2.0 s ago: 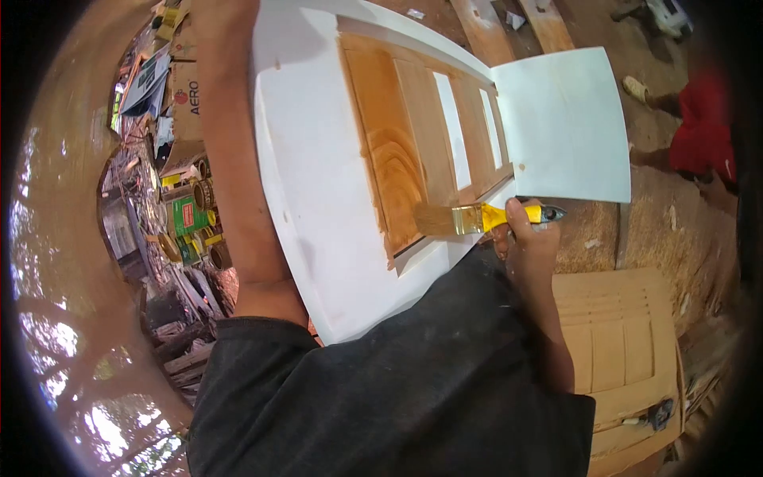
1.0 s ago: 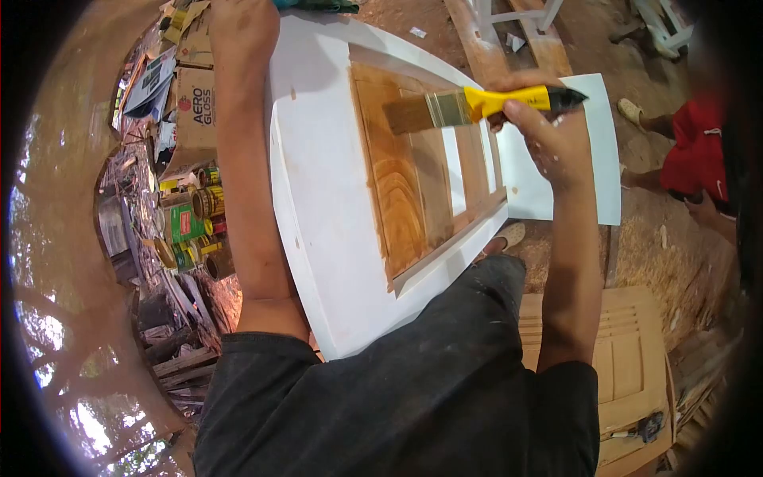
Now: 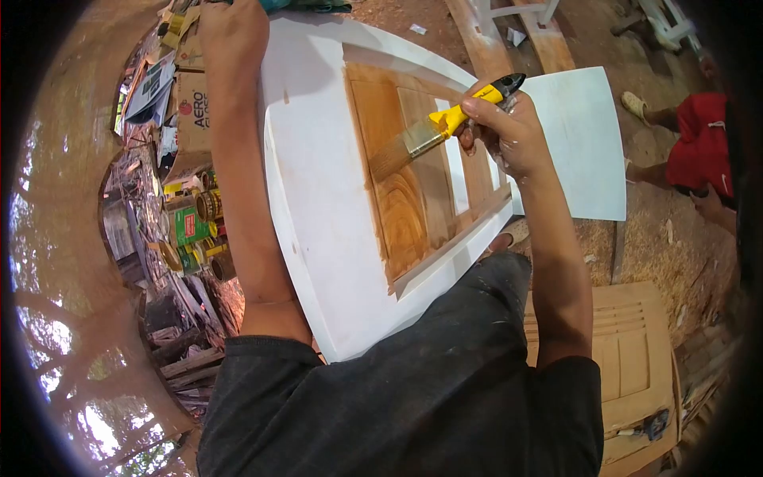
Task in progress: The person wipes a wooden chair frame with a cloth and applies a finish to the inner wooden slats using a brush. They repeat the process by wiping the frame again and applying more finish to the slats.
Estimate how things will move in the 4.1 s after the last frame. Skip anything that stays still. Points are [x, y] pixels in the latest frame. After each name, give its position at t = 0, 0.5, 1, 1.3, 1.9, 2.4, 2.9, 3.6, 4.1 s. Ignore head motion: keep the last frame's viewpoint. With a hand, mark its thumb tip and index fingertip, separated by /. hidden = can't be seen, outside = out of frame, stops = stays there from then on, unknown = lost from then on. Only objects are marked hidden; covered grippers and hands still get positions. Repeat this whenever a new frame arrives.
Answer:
yellow-handled paintbrush: [446, 123] [448, 108] [454, 113] [464, 131] [473, 157] [513, 99] [452, 105] [441, 77] [443, 63]
right hand: [468, 102]/[467, 105] [468, 94]/[467, 96] [475, 107]/[476, 101] [484, 129]/[485, 120] [494, 156]/[494, 145] [545, 104]/[540, 93] [477, 87]/[476, 93] [462, 62]/[457, 69] [465, 60]/[465, 57]

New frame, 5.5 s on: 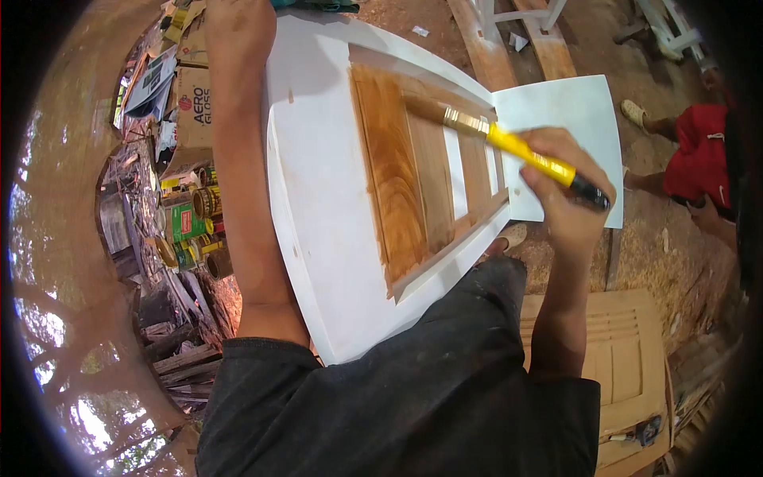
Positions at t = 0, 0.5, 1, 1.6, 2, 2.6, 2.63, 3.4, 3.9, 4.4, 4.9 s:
yellow-handled paintbrush: [498, 137] [429, 106] [499, 128] [497, 203] [450, 118] [465, 143] [469, 160] [492, 261] [477, 98] [456, 207] [548, 189]
teal cloth rag: [308, 5] outside outside [296, 2] outside outside outside outside outside outside outside
right hand: [521, 170]/[529, 143] [466, 137]/[458, 109] [528, 166]/[533, 137] [521, 220]/[520, 198] [476, 149]/[477, 123] [485, 170]/[487, 148] [492, 188]/[492, 167] [509, 281]/[510, 265] [502, 139]/[501, 112] [487, 244]/[479, 218] [565, 237]/[571, 216]

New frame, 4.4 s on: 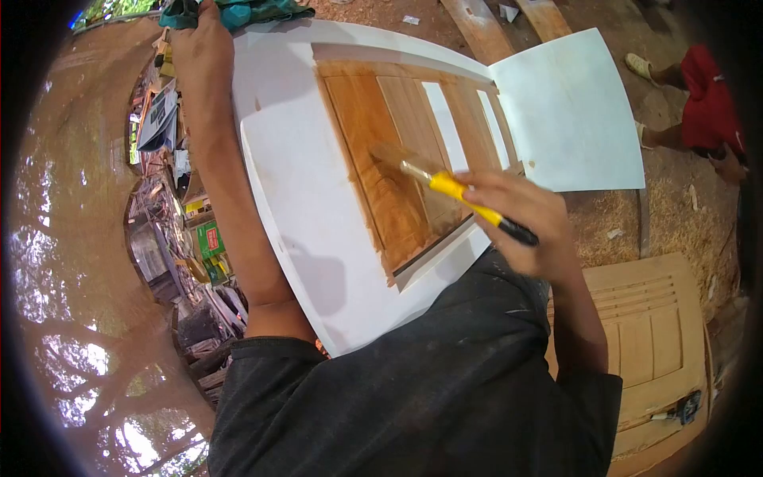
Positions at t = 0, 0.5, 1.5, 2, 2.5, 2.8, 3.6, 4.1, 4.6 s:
yellow-handled paintbrush: [446, 185] [538, 148] [531, 222] [506, 168] [472, 109] [432, 80] [474, 226] [516, 275] [414, 81]
teal cloth rag: [246, 11] [246, 4] [249, 10] [260, 8] [274, 6] [282, 5] hidden hidden [284, 6]
right hand: [487, 219]/[470, 192] [569, 199]/[569, 174] [551, 259]/[552, 238] unknown

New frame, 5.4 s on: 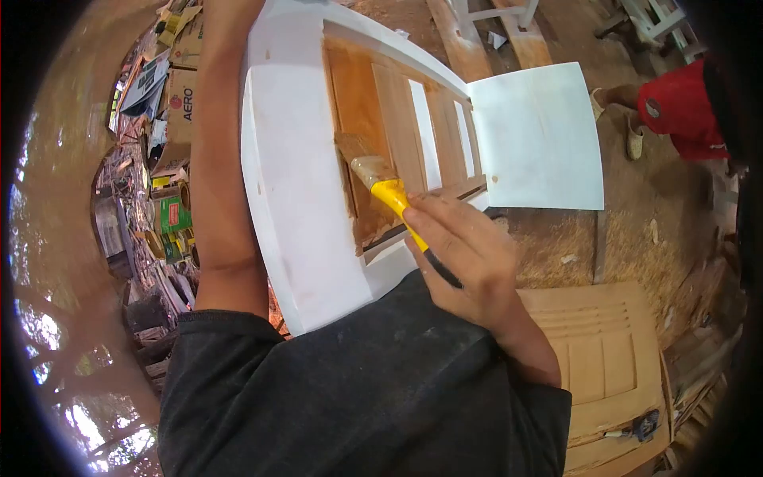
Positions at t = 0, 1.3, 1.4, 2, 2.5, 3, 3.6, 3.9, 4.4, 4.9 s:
yellow-handled paintbrush: [389, 193] [562, 193] [561, 206] [564, 193] [572, 240] [571, 304] [580, 309] [573, 304] [522, 234] [490, 162]
teal cloth rag: hidden outside outside [304, 357] [413, 397] [533, 459] [527, 435] [375, 408] [223, 317] [203, 294]
left hand: outside outside [189, 0]/[209, 6] [292, 345]/[288, 324] [355, 413]/[342, 357] outside [543, 476]/[540, 433] [289, 420]/[279, 397] [158, 304]/[168, 287] [150, 309]/[144, 285]
right hand: [422, 246]/[415, 210] [579, 213]/[572, 203] [580, 221]/[570, 214] [586, 201]/[578, 199] [597, 243]/[586, 242] [594, 312]/[581, 310] [593, 304]/[593, 300] [583, 299]/[583, 296] [536, 229]/[530, 232] [508, 163]/[500, 159]

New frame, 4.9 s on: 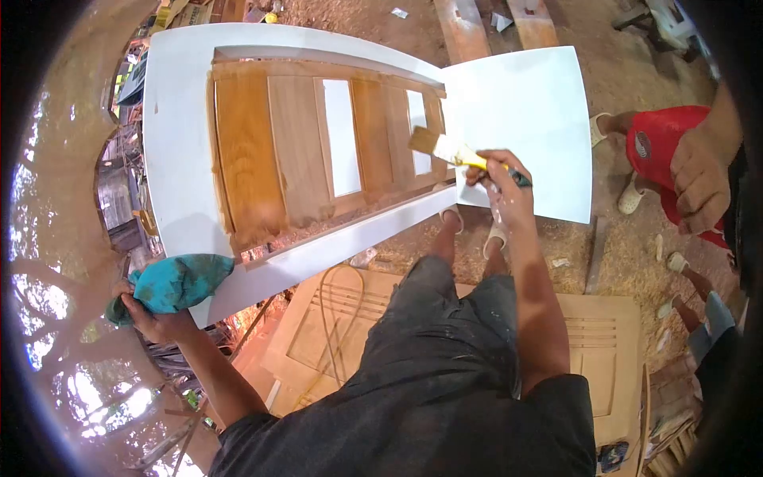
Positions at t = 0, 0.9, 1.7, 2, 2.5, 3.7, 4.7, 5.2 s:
yellow-handled paintbrush: [467, 157] [433, 81] [429, 103] [424, 111] [423, 123] [416, 150] [423, 145] [421, 164]
teal cloth rag: [174, 284] [138, 250] [132, 251] [131, 253] stops
left hand: [127, 299]/[125, 277] [141, 250]/[129, 246] [144, 245]/[139, 239] stops
right hand: [489, 160]/[481, 155] [446, 75]/[438, 75] [432, 103]/[435, 99] [429, 111]/[432, 108] [427, 125]/[429, 122] [416, 160]/[422, 153] [430, 150]/[435, 145] [423, 170]/[429, 166]

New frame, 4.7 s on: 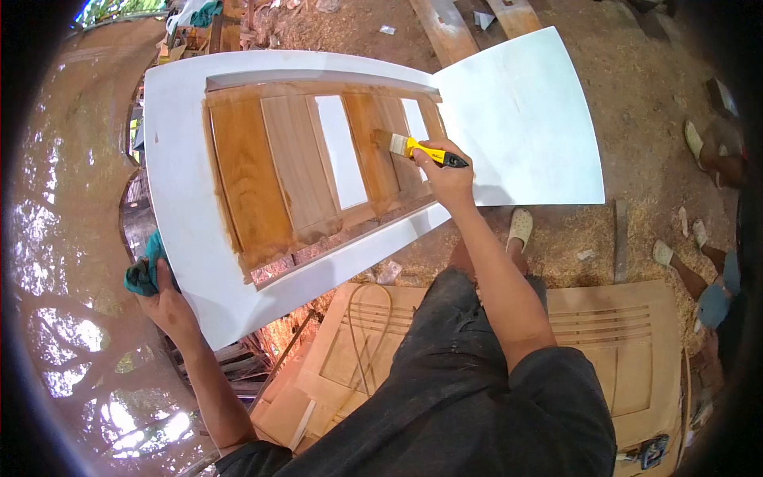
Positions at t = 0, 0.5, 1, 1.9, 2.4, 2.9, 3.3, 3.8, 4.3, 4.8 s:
yellow-handled paintbrush: [411, 148] [410, 166] [408, 172] [427, 76] [408, 81] [407, 79] [428, 130] [414, 154] [391, 122] [392, 89]
right hand: [418, 152]/[423, 146] [413, 172]/[418, 167] [410, 182]/[416, 172] [441, 72]/[435, 70] [414, 75]/[413, 73] [413, 74]/[414, 71] [432, 125]/[435, 119] [412, 148]/[419, 143] [385, 120]/[400, 115] [386, 85]/[398, 84]

